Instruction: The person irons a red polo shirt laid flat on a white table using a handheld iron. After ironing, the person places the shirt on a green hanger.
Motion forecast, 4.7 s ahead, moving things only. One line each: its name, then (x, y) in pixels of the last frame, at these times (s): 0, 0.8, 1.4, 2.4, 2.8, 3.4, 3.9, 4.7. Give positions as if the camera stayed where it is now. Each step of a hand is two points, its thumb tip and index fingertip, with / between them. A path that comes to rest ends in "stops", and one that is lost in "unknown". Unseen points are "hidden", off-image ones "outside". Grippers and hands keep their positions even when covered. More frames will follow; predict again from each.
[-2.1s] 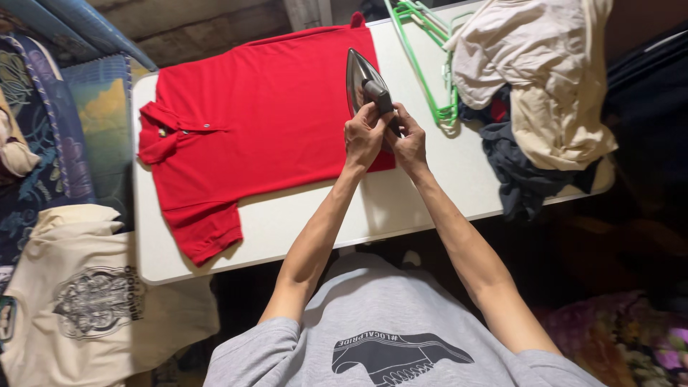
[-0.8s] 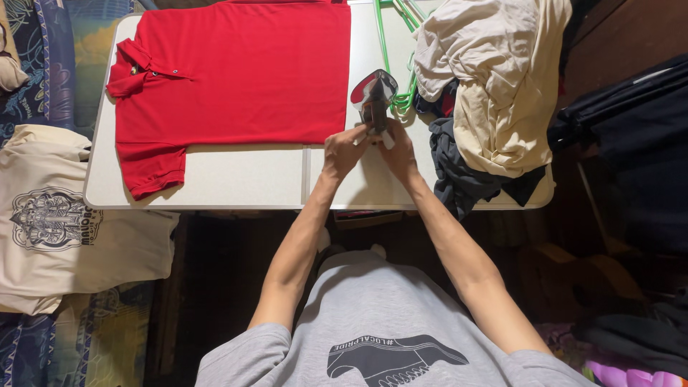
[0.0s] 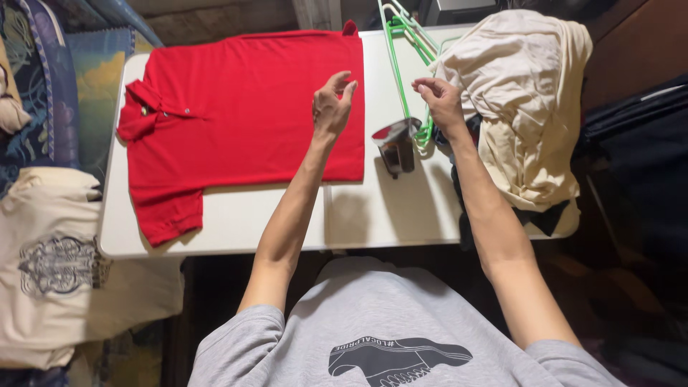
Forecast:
bright green plastic hanger: (412, 70) (416, 64) (404, 38) (359, 39) (327, 30) (292, 74) (244, 89) (99, 105)
left hand: (353, 83)/(348, 73) (395, 72)/(392, 67) (398, 68)/(392, 64) (359, 52)/(364, 50) (324, 52)/(330, 49) (263, 75)/(264, 65) (214, 83)/(212, 80) (70, 116)/(84, 118)
right hand: (421, 88)/(416, 83) (407, 97)/(414, 85) (402, 76)/(399, 71) (385, 73)/(385, 62) (356, 65)/(357, 66) (323, 101)/(322, 104) (282, 109)/(282, 113) (163, 98)/(157, 88)

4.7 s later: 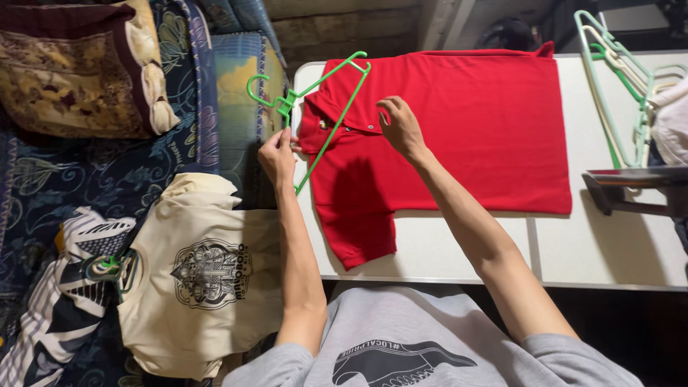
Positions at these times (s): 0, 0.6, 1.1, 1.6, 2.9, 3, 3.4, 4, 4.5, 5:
bright green plastic hanger: (314, 118) (272, 156) (270, 156) (292, 145) (318, 123) (319, 121) (322, 119) (329, 106) (331, 111) (327, 114)
left hand: (287, 128)/(292, 130) (249, 168)/(253, 169) (245, 163)/(249, 166) (273, 148)/(277, 154) (304, 130)/(302, 118) (305, 126)/(303, 116) (310, 124)/(310, 114) (322, 111)/(317, 106) (330, 122)/(316, 102) (332, 130)/(308, 129)
right hand: (380, 115)/(378, 105) (339, 124)/(340, 122) (346, 112)/(346, 110) (340, 120)/(339, 117) (337, 158)/(338, 137) (339, 160)/(335, 151) (335, 157)/(339, 142) (344, 169)/(340, 162) (342, 163)/(342, 155) (334, 157)/(334, 150)

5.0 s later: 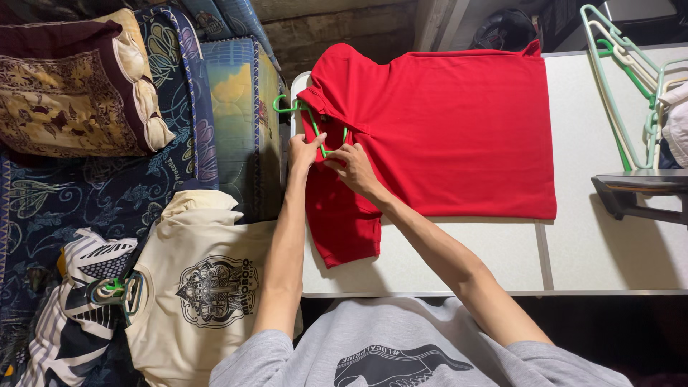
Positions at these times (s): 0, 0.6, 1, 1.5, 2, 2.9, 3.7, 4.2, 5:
bright green plastic hanger: (319, 120) (315, 119) (315, 123) (314, 123) (311, 119) (303, 118) (300, 117) (299, 120) (295, 134)
left hand: (325, 136)/(301, 135) (335, 161)/(329, 148) (330, 154)/(330, 147) (329, 164)/(330, 155) (336, 158)/(335, 152) (299, 119)/(293, 129) (316, 136)/(304, 133) (318, 138)/(303, 133) (281, 126)/(274, 132)
right hand: (327, 164)/(328, 158) (335, 154)/(333, 147) (339, 151)/(338, 142) (335, 151)/(329, 150) (340, 147)/(334, 146) (359, 145)/(363, 127) (337, 150)/(336, 126) (351, 164)/(359, 145) (328, 139)/(330, 122)

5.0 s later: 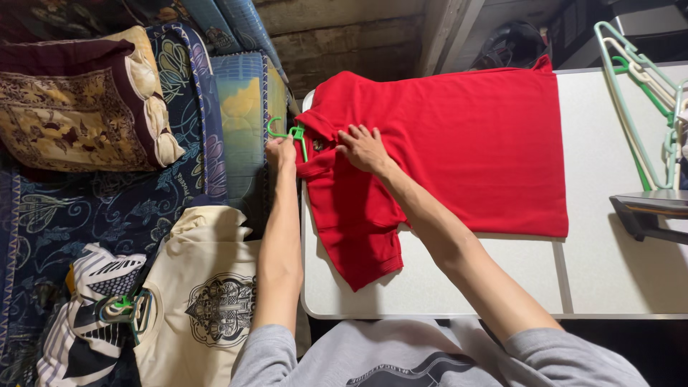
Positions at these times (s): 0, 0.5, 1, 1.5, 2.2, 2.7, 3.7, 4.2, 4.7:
bright green plastic hanger: (304, 142) (302, 135) (295, 136) (304, 131) (307, 133) (257, 149) (154, 288) (174, 336) (193, 326)
red polo shirt: (441, 156) (434, 153) (435, 158) (434, 152) (433, 158) (375, 185) (247, 290) (225, 343) (263, 332)
left hand: (290, 135)/(284, 140) (277, 120)/(279, 120) (269, 126)/(272, 126) (288, 125)/(287, 122) (313, 177)/(291, 165) (254, 224)/(250, 248) outside outside outside
right hand: (338, 148)/(340, 130) (341, 141)/(342, 131) (335, 123)/(318, 104) (329, 103)/(313, 87) (325, 104)/(318, 93) (281, 121)/(273, 105) (185, 194)/(170, 191) unknown

